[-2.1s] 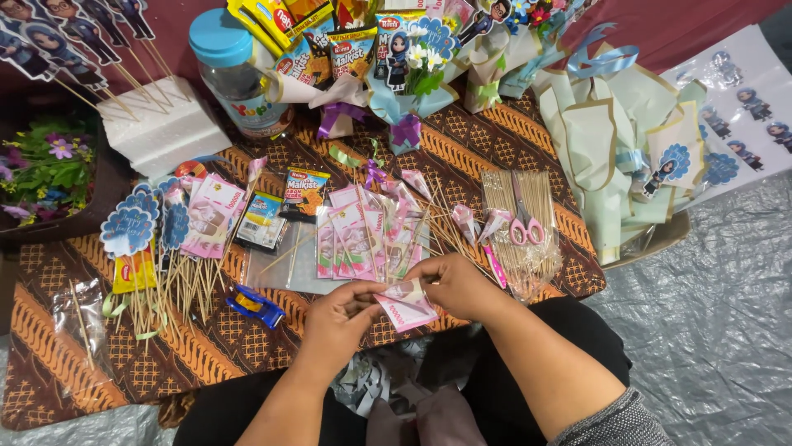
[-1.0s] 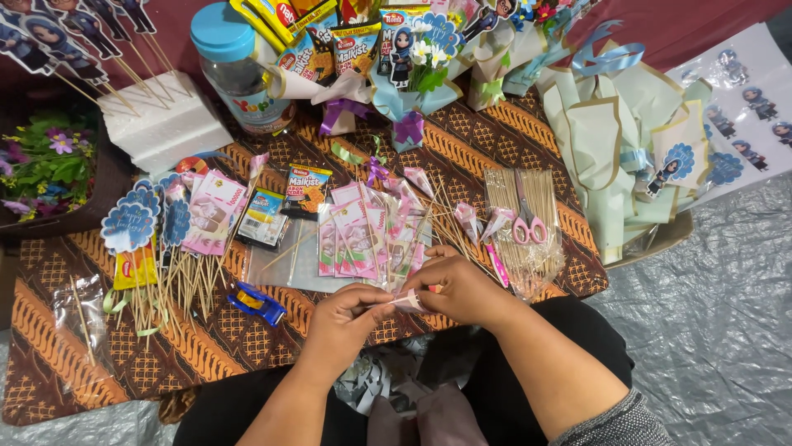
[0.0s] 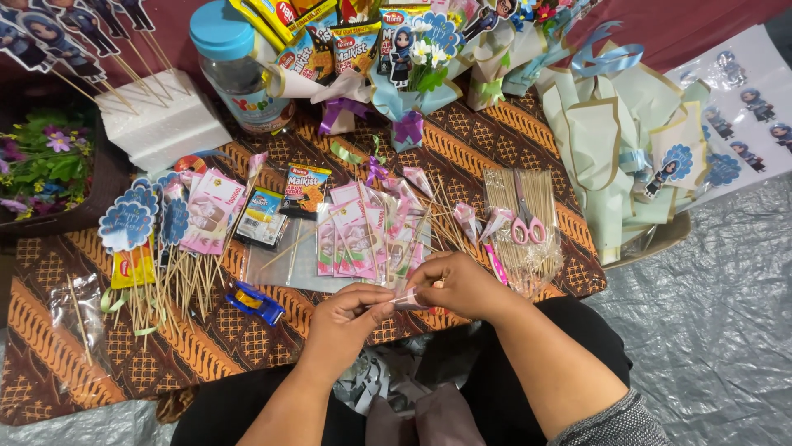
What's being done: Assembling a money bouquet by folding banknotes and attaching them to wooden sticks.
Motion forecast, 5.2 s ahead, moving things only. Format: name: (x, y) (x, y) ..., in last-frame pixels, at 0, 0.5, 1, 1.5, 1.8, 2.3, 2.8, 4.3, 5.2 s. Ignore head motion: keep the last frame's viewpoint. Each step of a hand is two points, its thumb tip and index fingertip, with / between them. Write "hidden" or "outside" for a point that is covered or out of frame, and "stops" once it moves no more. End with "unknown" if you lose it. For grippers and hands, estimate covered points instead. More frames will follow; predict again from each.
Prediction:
pink banknote in clear sleeve: (410, 299) (407, 295) (395, 277) (400, 276) (392, 280) (394, 281) (395, 288) (216, 245) (246, 246)
blue tape dispenser: (255, 302) (255, 302) (255, 302) (255, 302) (255, 302) (255, 302) (255, 302) (258, 307) (275, 313)
left hand: (389, 307)/(392, 298) (387, 305)/(391, 291) (383, 295)/(384, 285) (398, 316)/(385, 279) (388, 307)/(383, 280) (399, 314)/(403, 288) (398, 323)/(408, 291) (239, 265)/(242, 254) (262, 266)/(262, 250)
right hand: (418, 295)/(410, 294) (411, 288)/(404, 285) (399, 283)/(401, 277) (405, 290)/(403, 292) (401, 296)/(400, 294) (397, 294)/(397, 291) (399, 294)/(406, 293) (324, 319)/(316, 310) (289, 314)/(290, 320)

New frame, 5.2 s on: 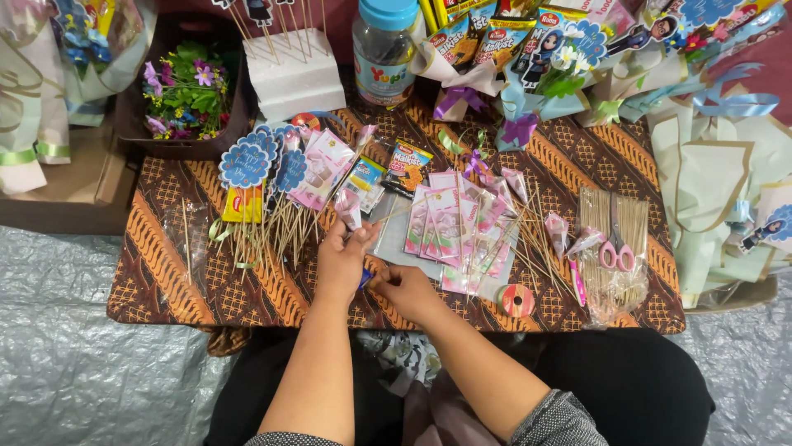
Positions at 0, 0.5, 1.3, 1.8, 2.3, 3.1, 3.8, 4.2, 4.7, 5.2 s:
pink banknote in clear sleeve: (349, 208) (348, 208) (500, 263) (495, 264) (499, 268) (501, 274) (602, 236) (570, 280) (561, 290) (553, 300)
pink banknote in clear sleeve: hidden hidden hidden hidden hidden hidden (491, 272) (479, 263) (487, 224) (430, 246)
blue tape dispenser: (363, 278) (363, 277) (351, 263) stops
left hand: (360, 230)/(361, 216) (365, 230)/(368, 213) (503, 294)/(513, 278) (502, 294)/(512, 271) (499, 297)/(505, 265) (478, 301)/(497, 260) (440, 256)/(433, 231) (433, 255)/(432, 242) (465, 263)/(454, 251) (443, 248)/(425, 239)
right hand: (373, 282)/(371, 288) (386, 284)/(383, 282) (516, 273)/(512, 275) (508, 270)/(506, 271) (503, 269)/(519, 245) (506, 286)/(507, 290) (589, 234)/(593, 224) (458, 260)/(453, 247) (513, 231)/(512, 225) (557, 302)/(568, 275)

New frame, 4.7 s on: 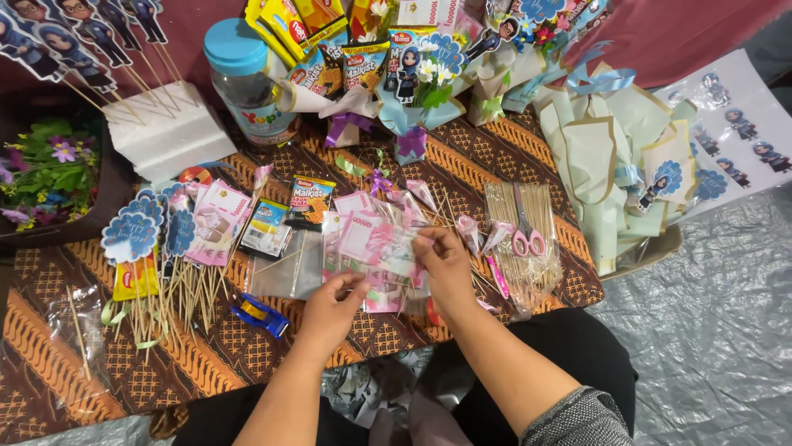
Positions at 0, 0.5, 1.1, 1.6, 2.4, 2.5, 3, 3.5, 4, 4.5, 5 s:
pink banknote in clear sleeve: (479, 289) (475, 299) (471, 285) (507, 232) stops
pink banknote in clear sleeve: (381, 245) (331, 280) (347, 277) (365, 275) (401, 307) (399, 314) (399, 319) (405, 324) (403, 319) (386, 285) (401, 317)
left hand: (372, 288)/(364, 276) (347, 278)/(334, 271) (362, 279)/(354, 283) (364, 285)/(368, 296) (386, 305)/(391, 293) (389, 304)/(395, 301) (374, 300)/(384, 299) (384, 309)/(393, 307) (379, 306)/(390, 298) (374, 307)/(374, 292) (377, 302)/(379, 300)
right hand: (413, 244)/(412, 239) (477, 301)/(483, 272) (481, 296)/(480, 280) (522, 217)/(516, 218) (408, 303)/(411, 293) (412, 301)/(418, 293) (432, 300)/(422, 298) (423, 304)/(410, 301) (418, 301)/(409, 300) (433, 275)/(430, 250) (405, 303)/(402, 292)

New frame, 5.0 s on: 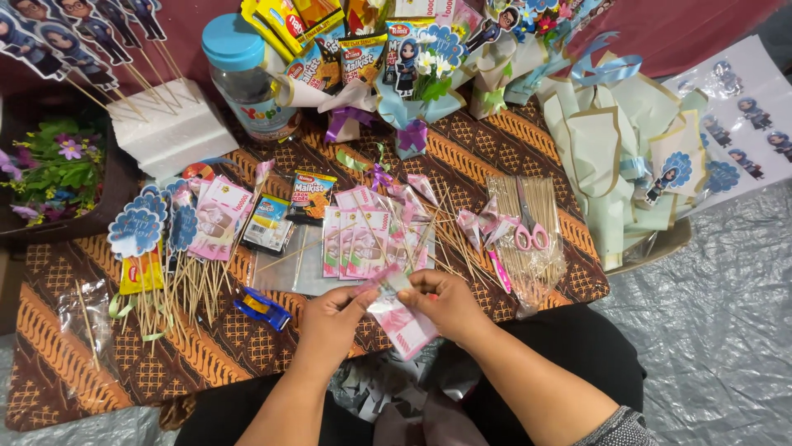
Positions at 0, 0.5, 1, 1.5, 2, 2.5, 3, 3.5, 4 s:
pink banknote in clear sleeve: (398, 311) (385, 276) (392, 302) (391, 324) (396, 320) (398, 323) stops
left hand: (374, 296)/(377, 295) (368, 297)/(374, 282) (375, 300)/(383, 279) (377, 300)/(386, 298) stops
right hand: (403, 297)/(400, 287) (429, 270)/(423, 286) (403, 298)/(406, 298) (410, 303)/(411, 306) (403, 311)/(399, 301) (419, 310)/(400, 298) (412, 307)/(401, 298) (413, 306)/(401, 295) (419, 305)/(403, 302)

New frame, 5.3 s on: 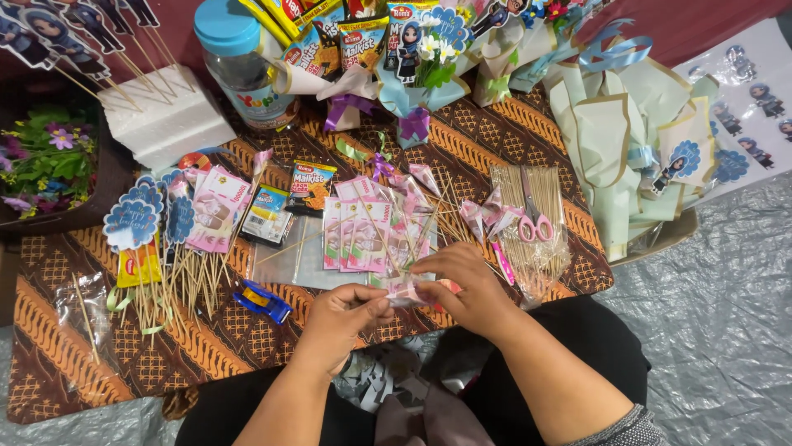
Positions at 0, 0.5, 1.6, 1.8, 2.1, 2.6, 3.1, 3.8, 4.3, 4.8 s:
pink banknote in clear sleeve: (410, 290) (408, 284) (407, 300) (409, 290) (404, 296) (403, 300) (403, 300) (400, 307) (395, 320) (338, 294)
left hand: (385, 303)/(385, 297) (395, 302)/(393, 292) (404, 317)/(413, 301) (405, 317)/(409, 290) (401, 324)/(411, 303) (395, 327)/(412, 300) (404, 322)/(416, 300) (408, 327)/(409, 285) (402, 336)/(396, 329) (334, 307)/(329, 305)
right hand: (424, 285)/(417, 276) (417, 283)/(419, 286) (415, 298)/(414, 301) (415, 297)/(414, 301) (411, 303)/(407, 304) (406, 307)/(408, 309) (407, 301)/(413, 304) (404, 308)/(413, 314) (401, 318)/(410, 329) (401, 284)/(396, 278)

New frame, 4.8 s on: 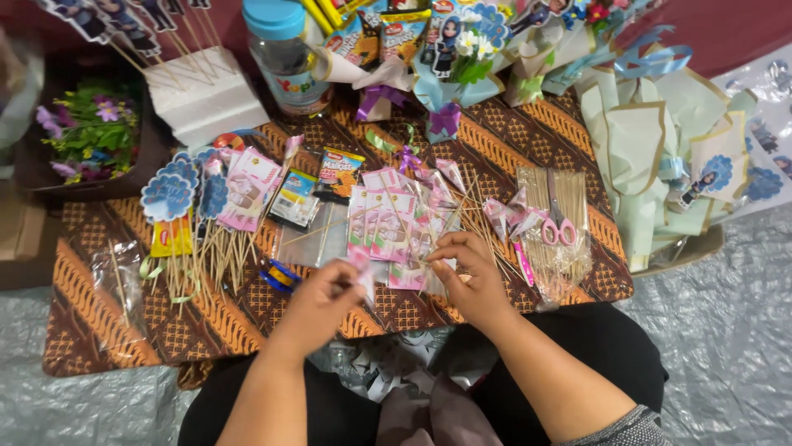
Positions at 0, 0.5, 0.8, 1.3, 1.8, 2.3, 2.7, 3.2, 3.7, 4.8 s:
pink banknote in clear sleeve: (364, 276) (286, 241) (286, 240) (287, 239) (331, 252) (427, 275) (433, 267) stops
blue tape dispenser: (282, 276) (296, 286) (298, 285) (303, 288) (290, 278) stops
left hand: (360, 289)/(355, 286) (289, 248)/(285, 249) (291, 251)/(289, 250) (293, 250)/(288, 252) (333, 264)/(330, 256) (422, 301)/(410, 266) (427, 297)/(414, 261) (425, 299)/(410, 259) (421, 298)/(410, 262) (427, 298)/(423, 274)
right hand: (427, 271)/(423, 265) (309, 283)/(315, 280) (314, 286)/(317, 290) (327, 293)/(331, 298) (377, 279)/(375, 273) (435, 283)/(433, 283) (432, 278)/(430, 276) (424, 279)/(423, 273) (423, 277)/(428, 268) (433, 277)/(444, 274)

